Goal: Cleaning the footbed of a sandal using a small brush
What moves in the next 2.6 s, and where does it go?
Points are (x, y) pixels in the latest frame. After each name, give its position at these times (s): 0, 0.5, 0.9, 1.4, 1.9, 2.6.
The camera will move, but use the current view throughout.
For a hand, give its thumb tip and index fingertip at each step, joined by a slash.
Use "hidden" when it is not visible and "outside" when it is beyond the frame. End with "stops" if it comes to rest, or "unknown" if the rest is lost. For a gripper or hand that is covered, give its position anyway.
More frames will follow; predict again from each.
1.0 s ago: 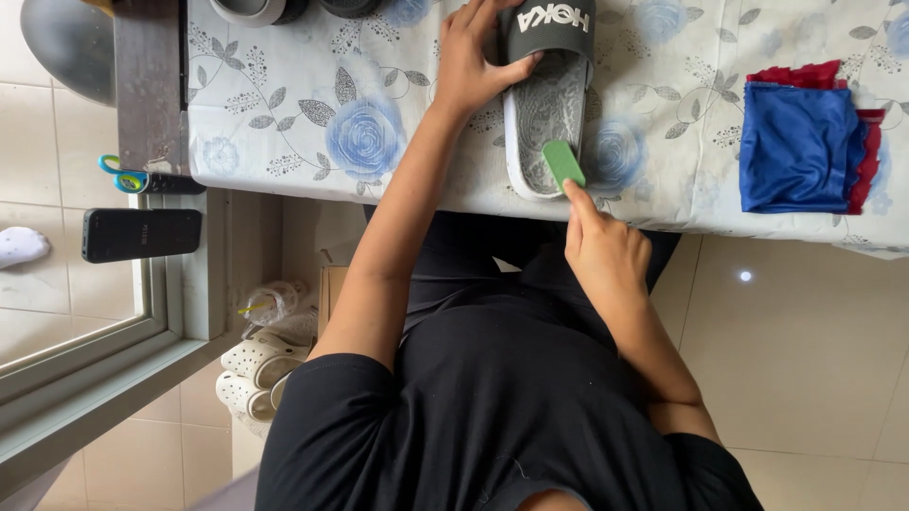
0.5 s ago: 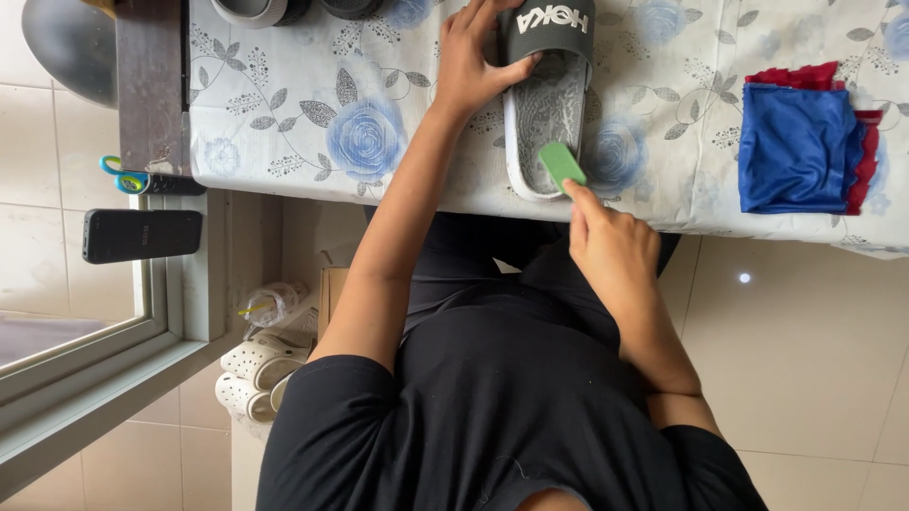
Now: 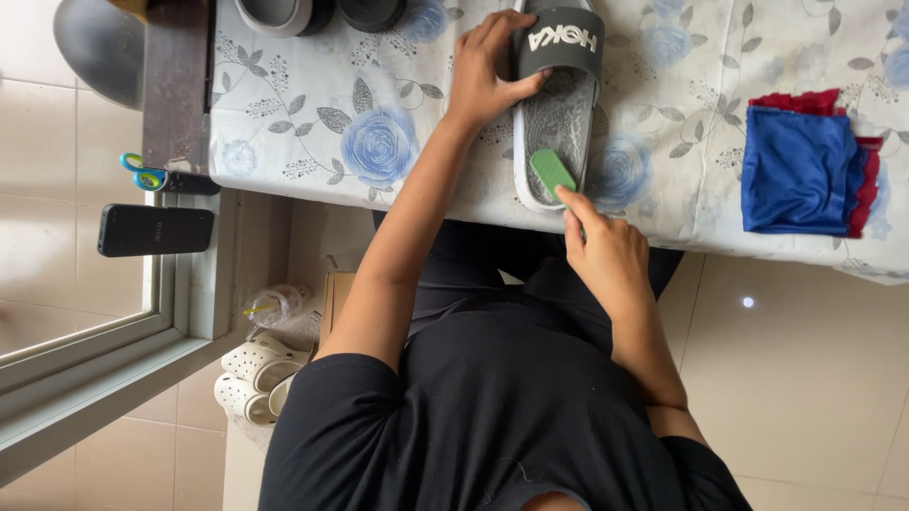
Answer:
gray and white HOKA slide sandal: (555, 99) (554, 96) (554, 98) (561, 94) (555, 79) (548, 58)
small green scrub brush: (558, 182) (559, 166) (571, 141) (620, 167) (638, 130) (596, 145)
left hand: (549, 75)/(534, 21) (549, 77)/(535, 22) (550, 76)/(535, 23) (540, 75)/(556, 16) unknown
right hand: (570, 218)/(561, 190) (567, 203)/(559, 176) (573, 183)/(569, 154) (625, 200)/(625, 168) (641, 159)/(647, 131) (605, 174)/(605, 150)

